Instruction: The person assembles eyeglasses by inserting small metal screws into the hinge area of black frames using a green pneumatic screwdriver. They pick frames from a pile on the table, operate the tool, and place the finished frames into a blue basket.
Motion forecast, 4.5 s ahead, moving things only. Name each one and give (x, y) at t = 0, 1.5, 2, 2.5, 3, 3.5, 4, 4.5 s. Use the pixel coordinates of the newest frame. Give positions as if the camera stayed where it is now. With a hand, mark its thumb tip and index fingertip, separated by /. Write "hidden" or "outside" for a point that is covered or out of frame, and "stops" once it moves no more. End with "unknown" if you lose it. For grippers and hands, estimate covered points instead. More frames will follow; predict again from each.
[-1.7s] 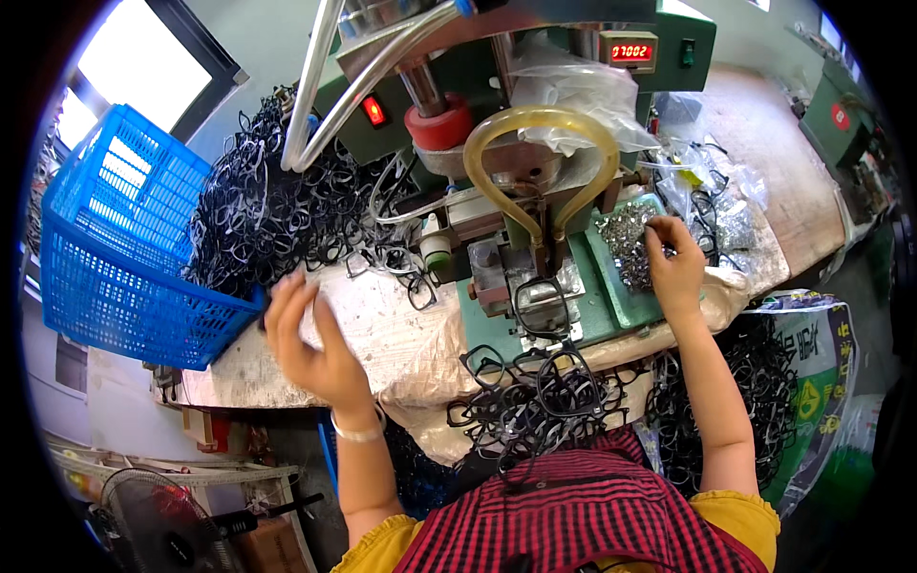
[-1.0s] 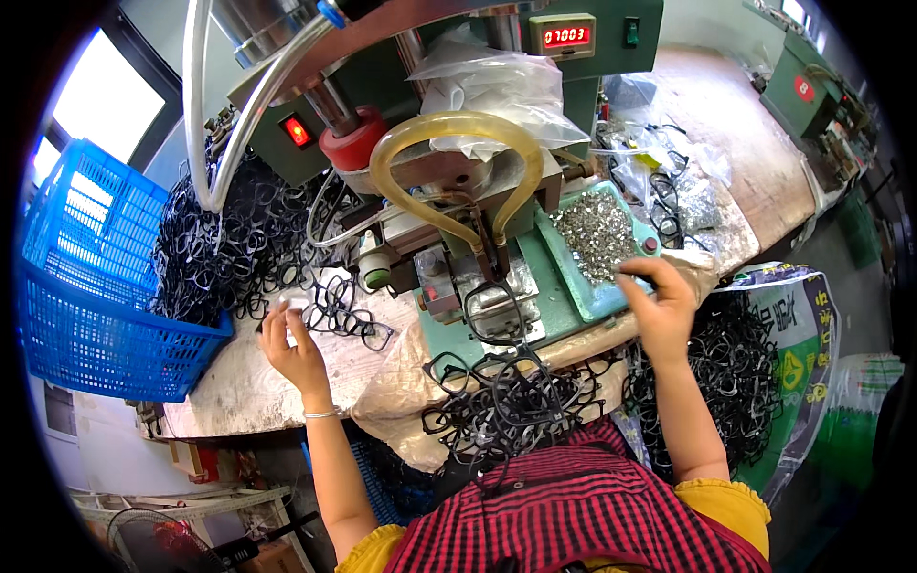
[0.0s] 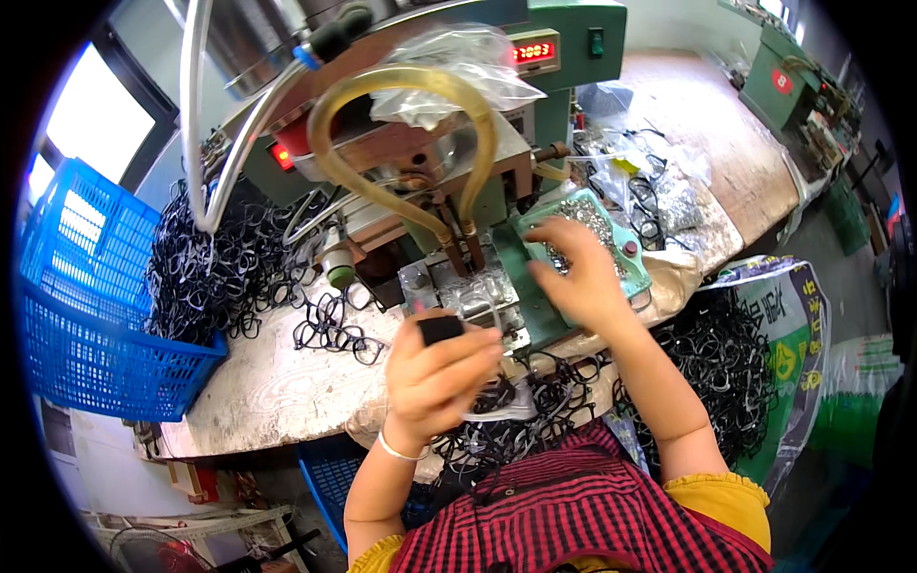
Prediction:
translucent grey eyeglass frame: (470, 375) (534, 386) stops
black eyeglass frame: (352, 342) (315, 325) (337, 333) (391, 383) (495, 350) stops
black eyeglass frame: hidden hidden hidden hidden (330, 334) (330, 334) (330, 355) (358, 330)
left hand: (485, 362)/(491, 351) (301, 323)/(311, 314) (340, 337)/(342, 327) (437, 348)/(435, 338) (504, 364)/(510, 353) (275, 339)/(273, 335) (325, 343)/(324, 349) (349, 329)/(351, 317)
right hand: (542, 269)/(540, 239) (598, 275)/(600, 264) (493, 277)/(509, 237) (518, 284)/(515, 244) (547, 233)/(548, 226) (609, 236)/(607, 230) (607, 278)/(607, 270) (499, 274)/(514, 222)

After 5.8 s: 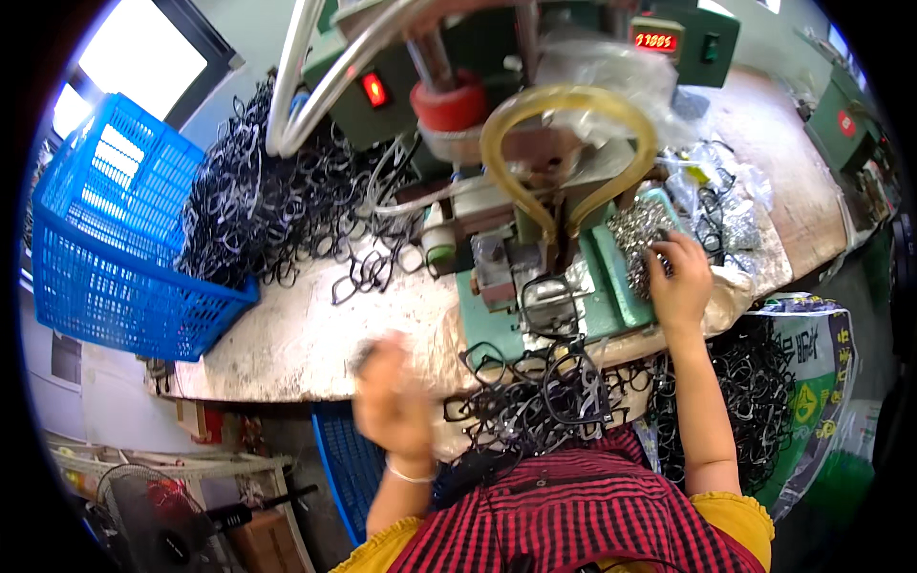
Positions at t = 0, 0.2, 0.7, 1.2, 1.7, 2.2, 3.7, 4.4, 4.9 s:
black eyeglass frame: (358, 279) (358, 279) (360, 278) (390, 310) (385, 264) (392, 272) (554, 344) (554, 344) hidden
black eyeglass frame: hidden hidden hidden hidden hidden hidden (360, 285) (386, 310) (347, 299)
left hand: (427, 372)/(411, 352) (303, 291)/(299, 281) (353, 264)/(348, 268) (395, 289)/(376, 268) (416, 256)/(328, 200) (399, 272)/(416, 263) (361, 296)/(357, 285) (388, 292)/(394, 302) (347, 280)/(382, 269)
right hand: (652, 252)/(659, 248) (647, 245)/(652, 240) (684, 282)/(685, 272) (586, 260)/(585, 247) (544, 270)/(571, 222) (556, 281)/(577, 222) (633, 234)/(634, 224) (577, 256)/(582, 239) (558, 273)/(574, 221)

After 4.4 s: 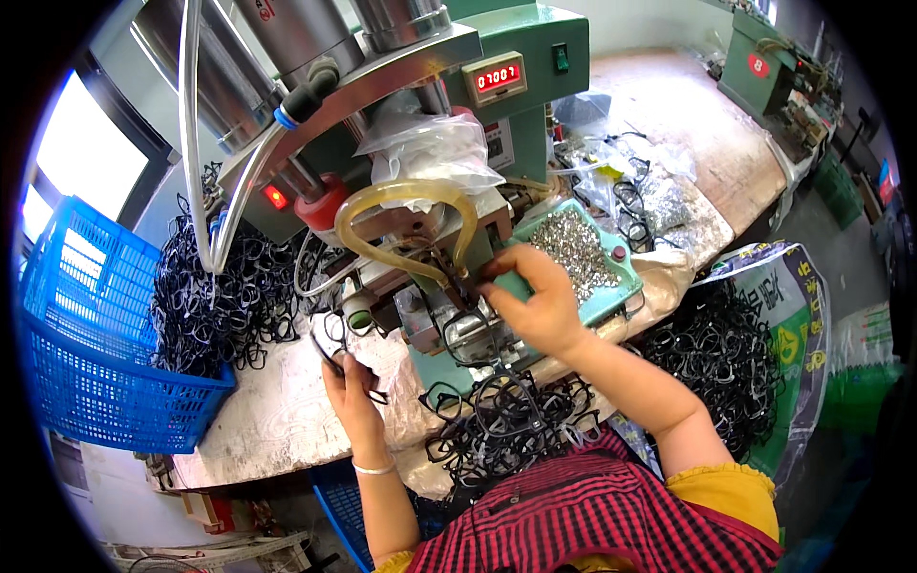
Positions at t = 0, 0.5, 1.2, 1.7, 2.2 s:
black eyeglass frame: (348, 371) (299, 367) (490, 370) stops
black eyeglass frame: (341, 327) (341, 327) (341, 327) (341, 327) (327, 356)
left hand: (344, 355)/(351, 362) (289, 352)/(316, 339) (479, 351)/(520, 367) (308, 343)/(307, 318) (325, 339)/(334, 329)
right hand: (493, 288)/(493, 272) (474, 308)/(480, 258) (551, 267)/(552, 258) (554, 256)/(552, 247) (600, 297)/(600, 288)

